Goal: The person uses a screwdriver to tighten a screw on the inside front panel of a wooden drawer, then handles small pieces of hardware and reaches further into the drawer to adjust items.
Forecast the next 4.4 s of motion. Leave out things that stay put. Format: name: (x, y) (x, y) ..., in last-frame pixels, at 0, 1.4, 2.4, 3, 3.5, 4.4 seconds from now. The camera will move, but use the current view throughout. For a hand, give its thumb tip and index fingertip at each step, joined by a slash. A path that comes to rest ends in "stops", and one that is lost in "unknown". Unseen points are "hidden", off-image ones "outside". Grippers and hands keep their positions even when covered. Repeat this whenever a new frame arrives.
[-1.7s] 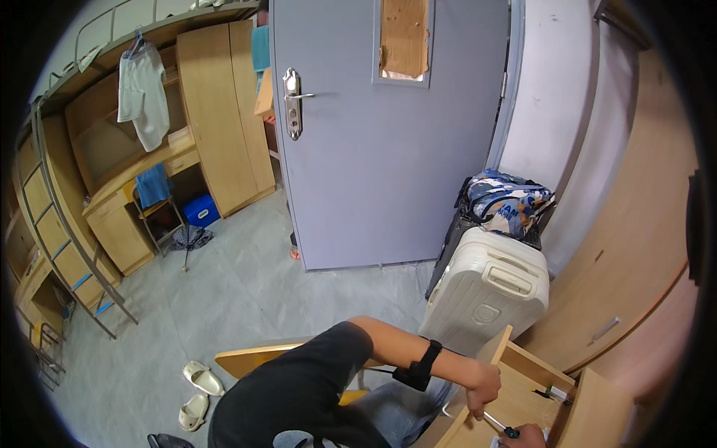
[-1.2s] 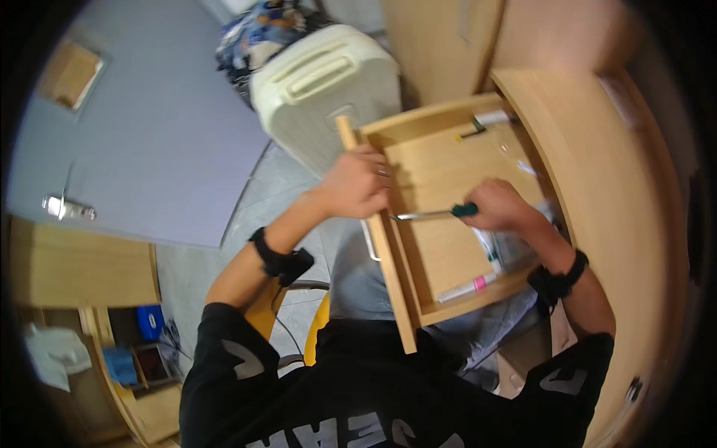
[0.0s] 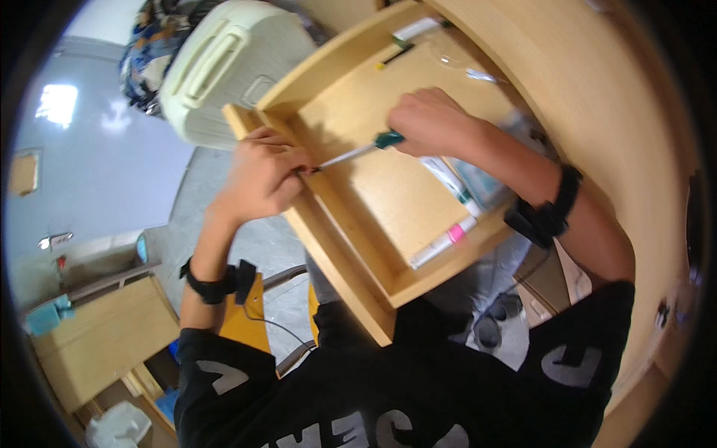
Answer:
left hand: (289, 180)/(298, 169) (302, 164)/(306, 165) (301, 174)/(313, 173) (312, 173)/(305, 172) (315, 174)/(300, 176) (322, 176)/(301, 175)
right hand: (406, 139)/(411, 132) (399, 142)/(404, 130) (389, 141)/(395, 134) (391, 139)/(384, 127) (386, 140)/(378, 128) (391, 135)/(378, 130)

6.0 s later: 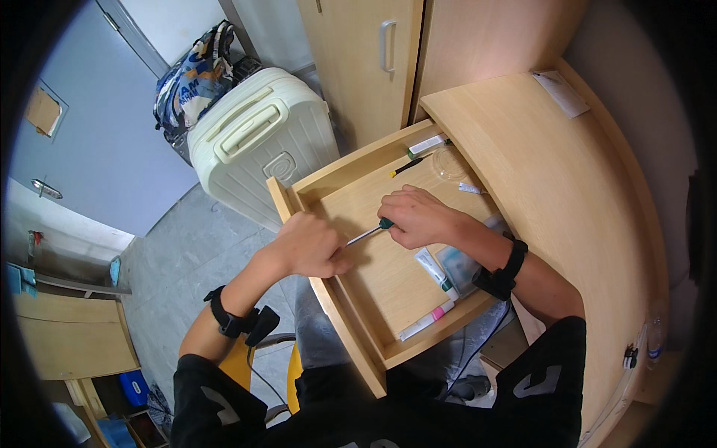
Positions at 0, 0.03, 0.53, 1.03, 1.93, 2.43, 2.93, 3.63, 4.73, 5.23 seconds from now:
left hand: (347, 265)/(324, 257) (347, 265)/(324, 257) (339, 262)/(328, 255) (330, 241)/(333, 229) (330, 243)/(345, 225) (329, 236)/(344, 213) (327, 234)/(343, 215) (337, 233)/(344, 220) (312, 260)/(316, 260) (303, 264)/(306, 260)
right hand: (393, 228)/(388, 218) (394, 228)/(390, 219) (395, 230)/(393, 220) (396, 223)/(391, 217) (399, 229)/(390, 215) (398, 234)/(392, 221) (397, 230)/(395, 218) (398, 235)/(390, 219) (403, 239)/(407, 231) (396, 237)/(403, 228)

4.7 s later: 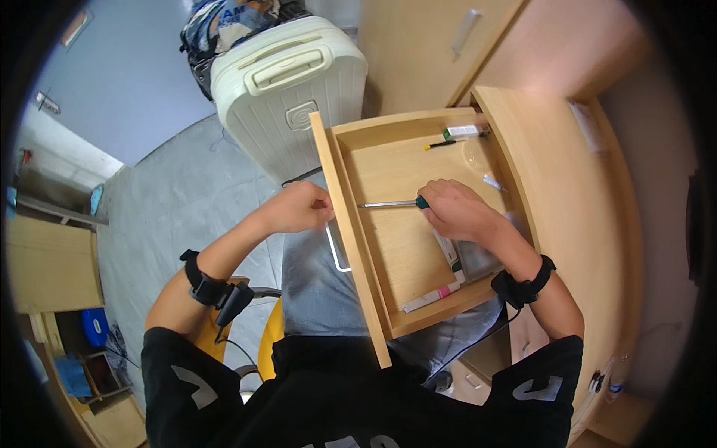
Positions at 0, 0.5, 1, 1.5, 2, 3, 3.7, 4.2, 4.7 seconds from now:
green-handled screwdriver: (414, 203) (404, 198) (404, 193) (408, 183) (428, 230) (419, 243) stops
left hand: (329, 211)/(332, 213) (321, 214)/(323, 211) (312, 213)/(317, 207) (318, 213)/(324, 202) (324, 215)/(330, 205) (313, 210)/(319, 205) (314, 212)/(318, 210) (321, 210)/(329, 206) (320, 226)/(309, 222)
right hand: (425, 212)/(431, 205) (420, 209)/(428, 201) (412, 202)/(423, 193) (419, 204)/(423, 194) (442, 242)/(435, 237) (434, 254)/(428, 250) (431, 255)/(424, 251) (432, 243)/(424, 236) (429, 246)/(429, 235)

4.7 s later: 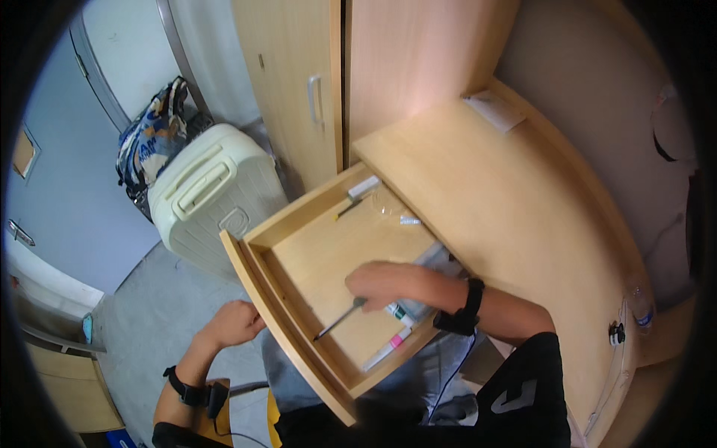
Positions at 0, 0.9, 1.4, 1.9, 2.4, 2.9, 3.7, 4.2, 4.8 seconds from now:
left hand: (268, 319)/(259, 317) (267, 319)/(267, 312) (274, 339)/(271, 313) stops
right hand: (370, 303)/(366, 293) (394, 301)/(391, 285) (406, 289)/(394, 282) (407, 291)/(396, 281) (407, 293)/(394, 285) (397, 290)/(387, 277) (396, 300)/(386, 284) (395, 297)/(382, 286) (383, 303)/(383, 292)

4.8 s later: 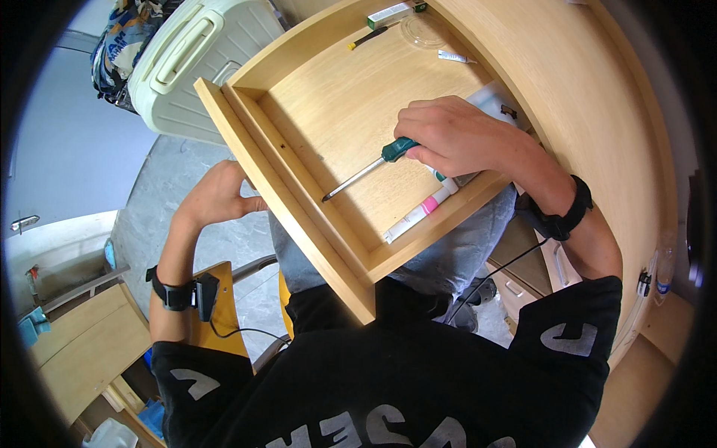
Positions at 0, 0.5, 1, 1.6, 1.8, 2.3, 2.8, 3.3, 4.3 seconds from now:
wooden drawer: (355, 139) (355, 139) (355, 139) (355, 139) (355, 139) (355, 138) (358, 133) (337, 132) (337, 132)
left hand: (272, 203)/(273, 169) (272, 202)/(274, 168) (273, 203)/(275, 168) (273, 202)/(275, 167) (273, 202)/(274, 169) (275, 199)/(273, 168) (275, 200)/(271, 174) (281, 201)/(269, 183) (285, 203)/(273, 174)
right hand: (416, 155)/(417, 141) (412, 159)/(412, 143) (409, 158)/(410, 149) (407, 161)/(400, 150) (405, 156)/(399, 149) (408, 148)/(398, 140) (405, 154)/(399, 144) (402, 165)/(401, 151) (410, 168)/(405, 154)

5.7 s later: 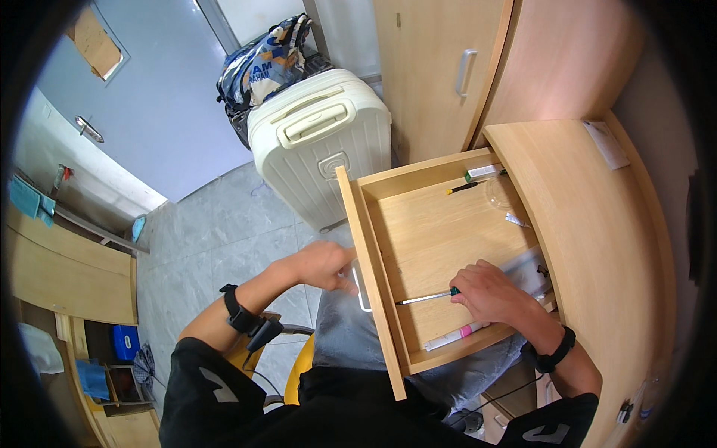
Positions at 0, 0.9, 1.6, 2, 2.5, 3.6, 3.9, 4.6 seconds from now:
left hand: (353, 292)/(348, 267) (353, 290)/(353, 264) (354, 292)/(347, 269) (352, 289)/(351, 267) (350, 288)/(349, 266) (352, 289)/(352, 259) (364, 276)/(362, 219) (356, 272)/(380, 261)
right hand: (453, 302)/(462, 292) (456, 300)/(462, 285) (461, 297)/(460, 284) (463, 297)/(461, 284) (460, 287)/(454, 279) (463, 289)/(459, 284) (465, 293)/(462, 289) (468, 290)/(459, 281)

